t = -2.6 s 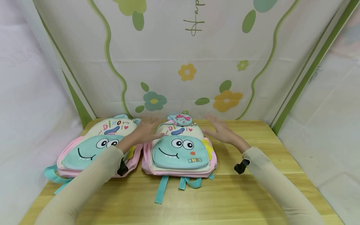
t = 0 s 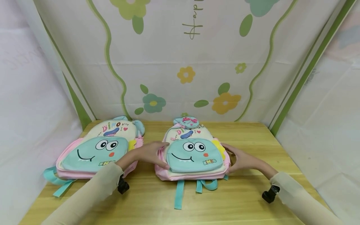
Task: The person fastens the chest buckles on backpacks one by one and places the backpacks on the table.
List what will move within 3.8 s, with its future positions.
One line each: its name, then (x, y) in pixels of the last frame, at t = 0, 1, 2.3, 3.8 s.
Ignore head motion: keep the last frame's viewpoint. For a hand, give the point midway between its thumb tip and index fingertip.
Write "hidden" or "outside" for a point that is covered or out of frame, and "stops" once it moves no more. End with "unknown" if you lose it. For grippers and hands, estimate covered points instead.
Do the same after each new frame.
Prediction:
pink and teal dinosaur backpack with round charm: (192, 152) (204, 147) (211, 136) (214, 134)
left hand: (169, 156) (178, 157) (195, 155) (204, 147)
right hand: (223, 158) (231, 133) (221, 113) (210, 109)

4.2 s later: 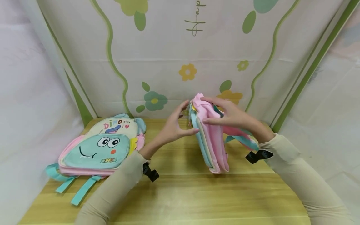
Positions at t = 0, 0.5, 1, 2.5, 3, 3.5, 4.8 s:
pink and teal dinosaur backpack with round charm: (210, 133) (205, 134) (203, 136) (203, 143) (211, 144) (215, 146) (215, 146)
left hand: (195, 116) (192, 113) (189, 117) (180, 138) (185, 151) (191, 159) (189, 157)
right hand: (203, 110) (200, 116) (204, 130) (219, 155) (227, 159) (232, 159) (232, 160)

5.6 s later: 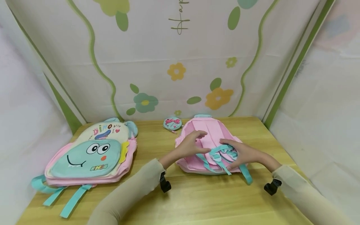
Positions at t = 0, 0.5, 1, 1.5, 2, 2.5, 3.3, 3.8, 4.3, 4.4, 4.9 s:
left hand: (209, 143) (219, 149) (220, 150) (222, 152) (222, 152) (217, 150) (215, 149) (212, 150) stops

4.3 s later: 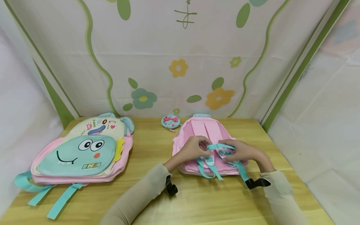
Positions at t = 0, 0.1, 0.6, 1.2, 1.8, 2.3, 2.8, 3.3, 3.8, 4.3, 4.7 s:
left hand: (212, 151) (211, 150) (211, 149) (212, 151) (212, 149) (210, 144) (206, 148) (203, 150) (203, 147) (200, 149) (198, 150)

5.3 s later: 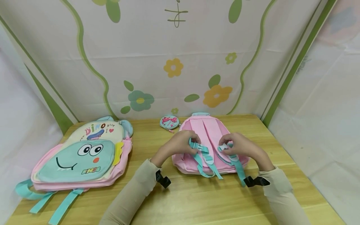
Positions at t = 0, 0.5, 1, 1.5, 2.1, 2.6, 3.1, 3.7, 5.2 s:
left hand: (199, 150) (201, 147) (202, 148) (201, 148) (199, 149) (201, 147) (202, 143) (202, 142) (205, 141)
right hand: (222, 151) (219, 151) (216, 152) (216, 154) (216, 153) (218, 152) (218, 146) (214, 143) (213, 141)

